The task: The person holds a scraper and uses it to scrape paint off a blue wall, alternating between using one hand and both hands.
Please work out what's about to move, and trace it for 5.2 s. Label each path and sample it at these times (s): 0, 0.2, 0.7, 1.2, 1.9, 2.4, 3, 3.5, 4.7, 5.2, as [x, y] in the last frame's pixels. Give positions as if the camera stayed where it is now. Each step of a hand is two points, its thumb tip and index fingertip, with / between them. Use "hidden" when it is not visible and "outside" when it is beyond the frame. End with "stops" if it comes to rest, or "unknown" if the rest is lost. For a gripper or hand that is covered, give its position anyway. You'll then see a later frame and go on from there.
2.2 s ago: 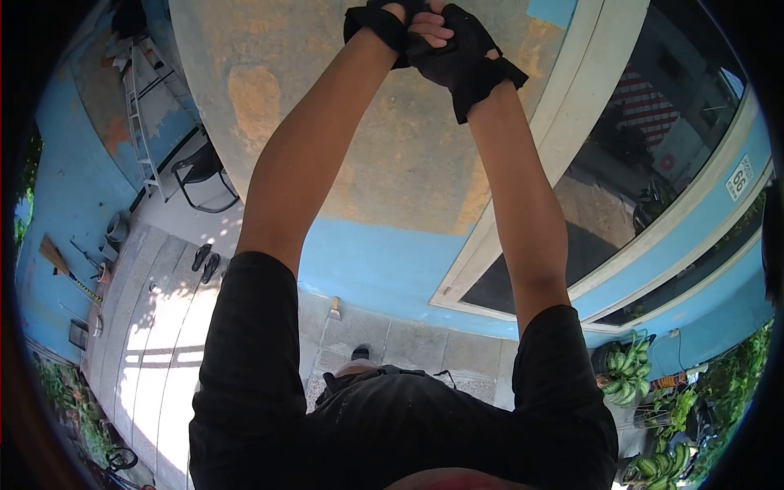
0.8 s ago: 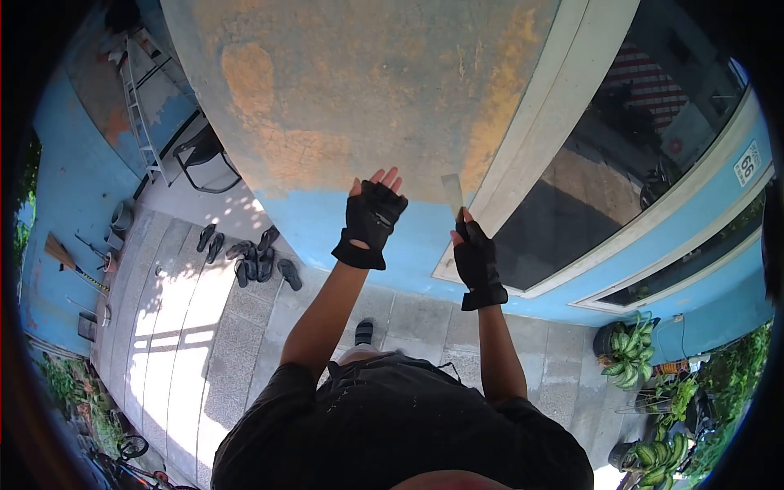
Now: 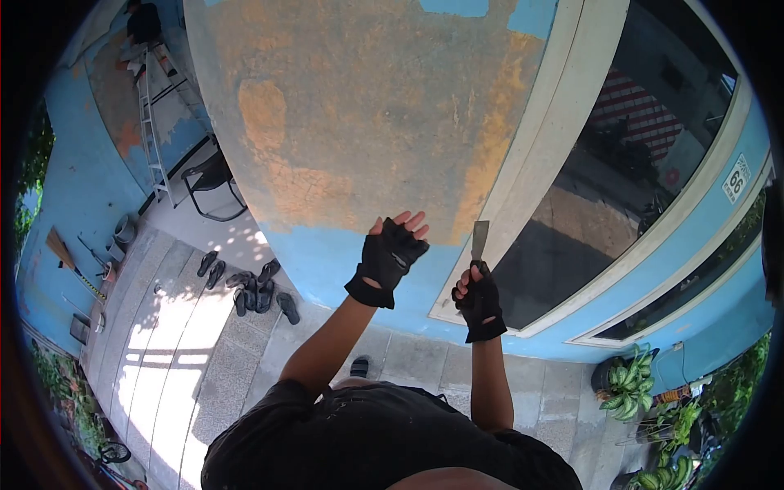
metal paint scraper: [478, 251] [472, 239] [436, 98] [433, 50] [430, 38] [434, 43] [434, 45] [433, 40] [423, 28] [421, 27]
left hand: [384, 220]/[415, 215] [403, 228]/[427, 226] [434, 87]/[453, 103] [429, 20]/[443, 37] [426, 17]/[435, 34] [433, 23]/[442, 37] [427, 17]/[437, 31] [431, 17]/[442, 47] [418, 1]/[427, 23] [417, 2]/[424, 28]
right hand: [475, 266]/[472, 270] [478, 261]/[470, 269] [456, 119]/[453, 122] [444, 47]/[443, 40] [435, 36]/[435, 34] [441, 46]/[442, 36] [441, 43]/[445, 43] [440, 45]/[440, 36] [428, 33]/[429, 29] [424, 27]/[426, 27]

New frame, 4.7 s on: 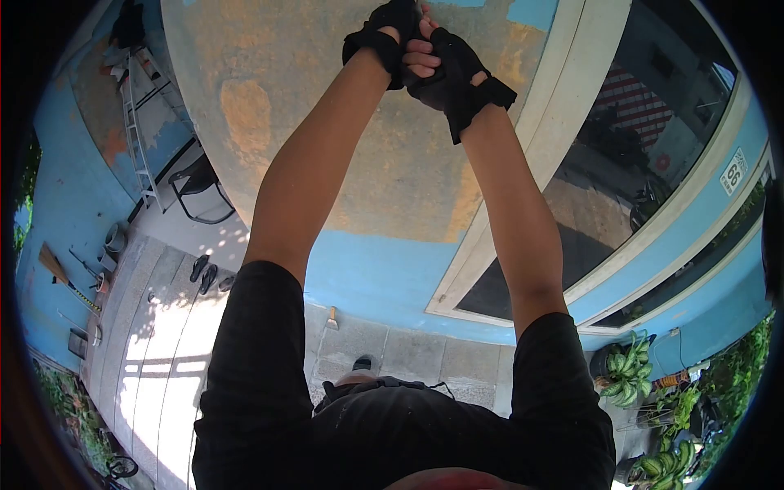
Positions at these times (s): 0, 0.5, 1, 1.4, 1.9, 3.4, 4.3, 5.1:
left hand: outside/[421, 13] outside/[419, 19] outside/[416, 8] outside/[422, 10] outside/[421, 18] outside/[431, 22] outside/[425, 18] outside/[402, 11]
right hand: [424, 24]/[425, 19] [420, 18]/[421, 17] [419, 18]/[427, 19] [427, 24]/[432, 24] [423, 17]/[429, 21] [430, 23]/[430, 28] [428, 17]/[428, 19] [409, 14]/[413, 14]

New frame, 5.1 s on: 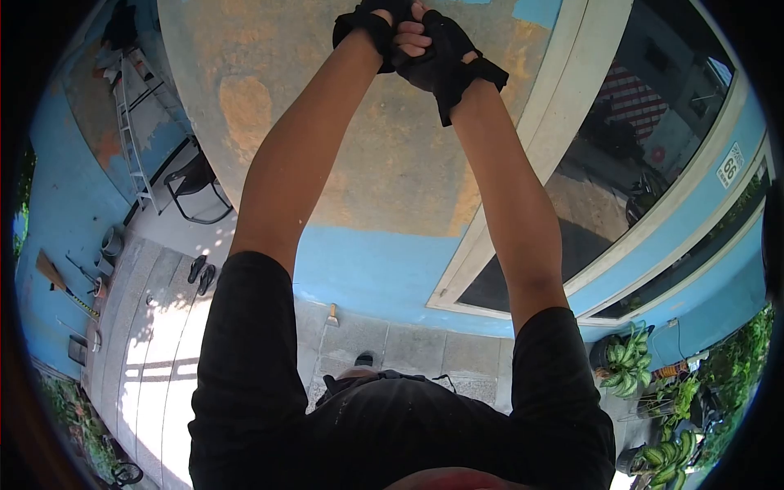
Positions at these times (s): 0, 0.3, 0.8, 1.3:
metal paint scraper: hidden hidden [401, 209] [441, 193]
left hand: outside/[410, 6] outside/[406, 12] [403, 196]/[410, 209] [390, 275]/[402, 279]
right hand: [417, 9]/[421, 10] [409, 8]/[410, 8] [416, 222]/[414, 225] [449, 216]/[440, 218]

